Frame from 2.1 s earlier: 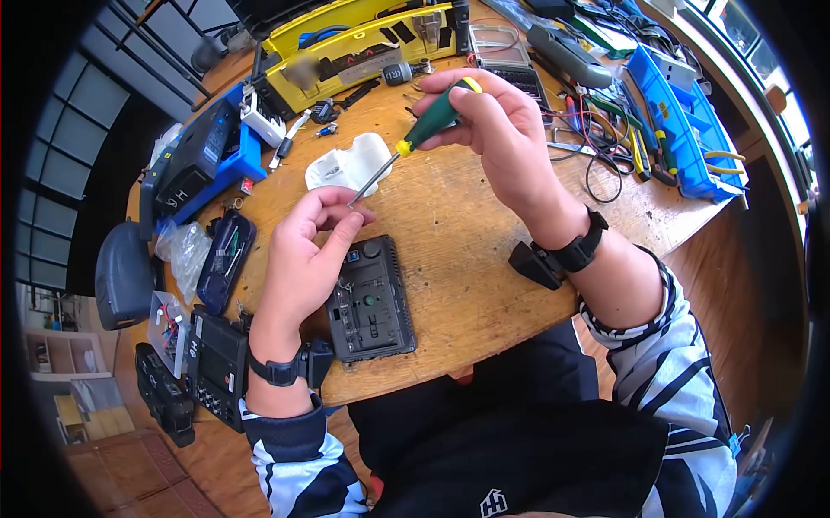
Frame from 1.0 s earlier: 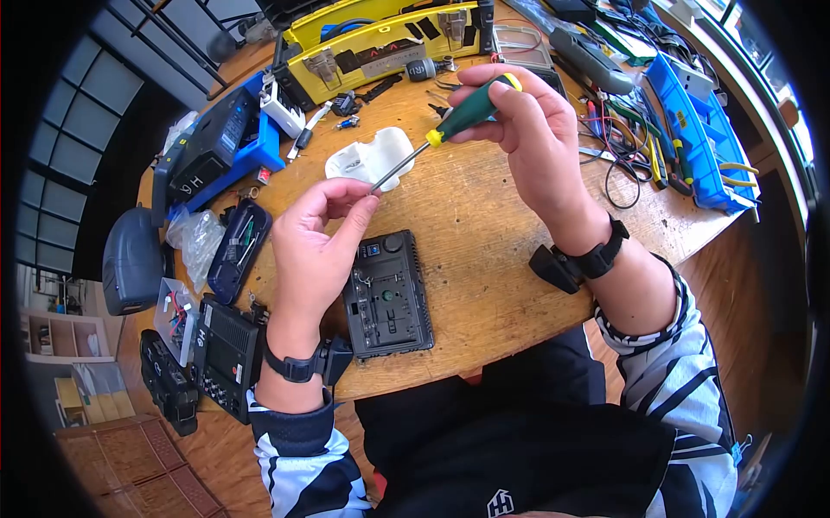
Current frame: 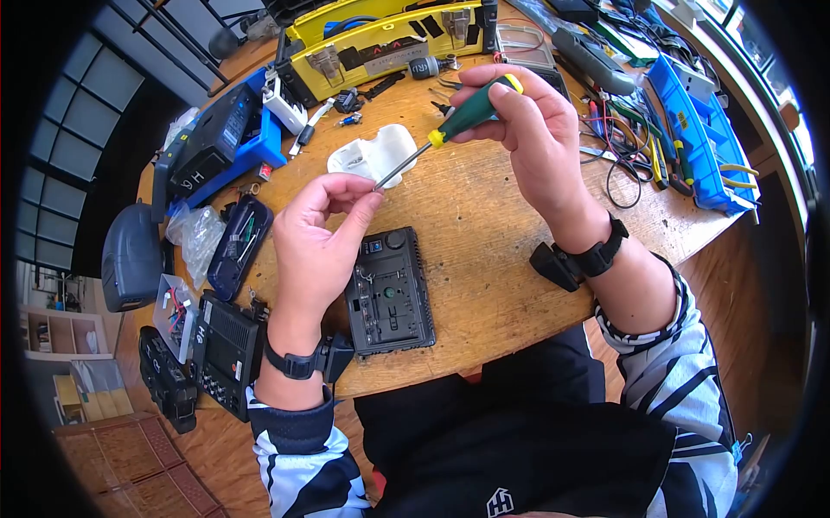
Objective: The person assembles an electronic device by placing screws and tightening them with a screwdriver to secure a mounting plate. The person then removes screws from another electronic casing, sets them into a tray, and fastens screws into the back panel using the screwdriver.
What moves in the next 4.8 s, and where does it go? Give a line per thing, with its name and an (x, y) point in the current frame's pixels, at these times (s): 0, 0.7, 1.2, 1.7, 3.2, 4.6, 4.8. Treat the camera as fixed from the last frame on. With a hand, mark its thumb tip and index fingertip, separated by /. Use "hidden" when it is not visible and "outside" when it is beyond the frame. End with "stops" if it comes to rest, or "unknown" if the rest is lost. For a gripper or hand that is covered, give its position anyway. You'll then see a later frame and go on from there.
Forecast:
green and yellow screwdriver: (449, 128) (449, 131) (448, 133) (448, 141) (451, 163) (449, 179) (452, 162)
tiny metal screw: (375, 189) (376, 191) (376, 193) (379, 197) (421, 220) (433, 224) (426, 219)
right hand: (495, 85)/(460, 76) (491, 89)/(460, 77) (489, 92)/(459, 78) (475, 114)/(453, 89) (463, 113)/(451, 97) (475, 109)/(461, 104) (474, 104)/(460, 96)

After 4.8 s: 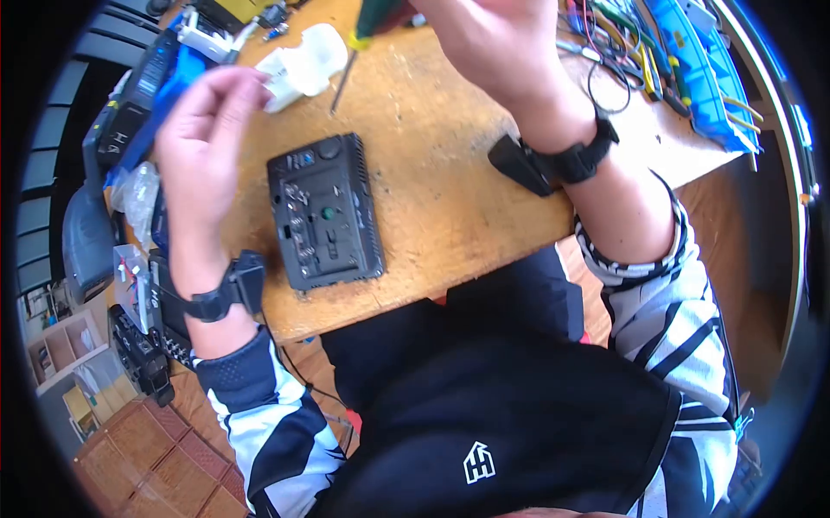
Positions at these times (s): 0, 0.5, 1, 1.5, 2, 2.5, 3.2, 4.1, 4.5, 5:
green and yellow screwdriver: (361, 36) (369, 38) (361, 48) (358, 56) (354, 50) (327, 57) (351, 43) (347, 51) (326, 54) (341, 51)
tiny metal screw: (331, 114) (343, 120) (351, 123) (350, 127) (351, 125) hidden hidden hidden hidden hidden
left hand: (249, 92)/(261, 77) (329, 169)/(325, 127) (336, 168)/(332, 126) (337, 168)/(333, 125) (339, 169)/(334, 126) (334, 169)/(325, 133) (337, 166)/(331, 124) stops
right hand: outside (351, 4)/outside (335, 31)/outside (331, 45)/(328, 3) (311, 53)/(310, 14) (334, 14)/(281, 77) (312, 86)/(291, 2) (332, 71)/(323, 7) (348, 41)/(314, 14) (347, 68)/(336, 12)

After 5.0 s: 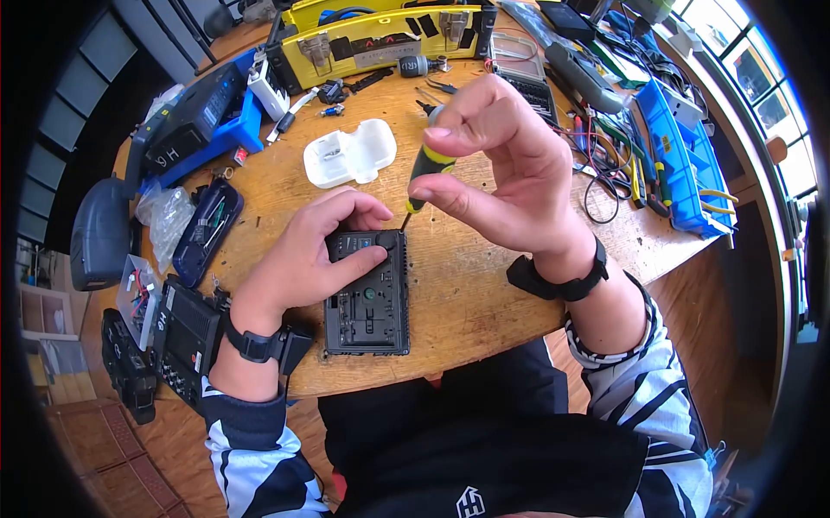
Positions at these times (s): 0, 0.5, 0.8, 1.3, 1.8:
right hand: (425, 186)/(432, 143) (416, 205)/(429, 161) (418, 181)/(416, 158) (415, 186)/(425, 151) (420, 186)/(444, 122)

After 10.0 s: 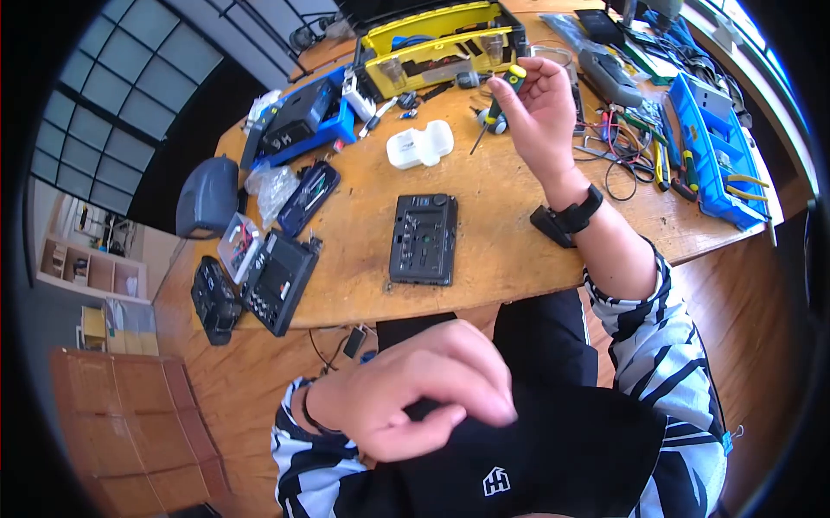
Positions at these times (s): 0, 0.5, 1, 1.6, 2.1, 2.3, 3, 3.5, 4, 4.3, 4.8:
small black device with battery plate and dial: (423, 240) (423, 240) (423, 240) (426, 239) (426, 240) (415, 236) (299, 189) (296, 196) stops
black monitor marked H6: (278, 281) (278, 281) (278, 281) (278, 281) (278, 281) (278, 281) (278, 281) (288, 268) (285, 274) (291, 281) (314, 289)
left hand: (471, 409)/(492, 421) (493, 509)/(526, 507) (480, 469)/outside (441, 284)/(414, 195) (427, 284)/(432, 190) (416, 282)/(409, 186) (313, 210)/(273, 161) (300, 286)/(251, 240) (299, 308)/(250, 260) (301, 316)/(256, 258) (326, 327)/(278, 265)
right hand: (491, 81)/(517, 61) (492, 86)/(516, 61) (489, 87)/(514, 63) (485, 87)/(510, 64) (481, 91)/(506, 67) (483, 92)/(505, 68) (475, 98)/(495, 73) (483, 96)/(500, 71) (479, 95)/(500, 70) (485, 91)/(508, 67) (488, 88)/(509, 64)

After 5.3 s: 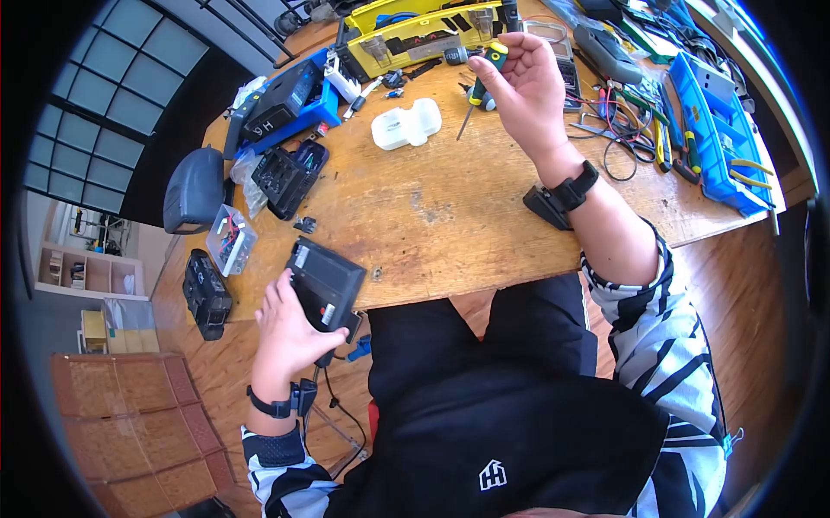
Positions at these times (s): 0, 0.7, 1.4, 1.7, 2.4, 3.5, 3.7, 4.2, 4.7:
green and yellow screwdriver: (480, 88) (469, 86) (437, 93) (438, 91) (425, 99) stops
black monitor marked H6: (323, 287) (422, 221) (436, 205) stops
left hand: (338, 334)/(283, 269) (409, 279)/(402, 179) (374, 143)/(370, 129) (395, 149)/(381, 115) (405, 155)/(388, 114) stops
right hand: (471, 62)/(497, 39) (476, 58)/(497, 34) (451, 72)/(467, 63) (451, 72)/(470, 63) (432, 97)/(446, 75) (434, 96)/(447, 73) (437, 92)/(450, 73) stops

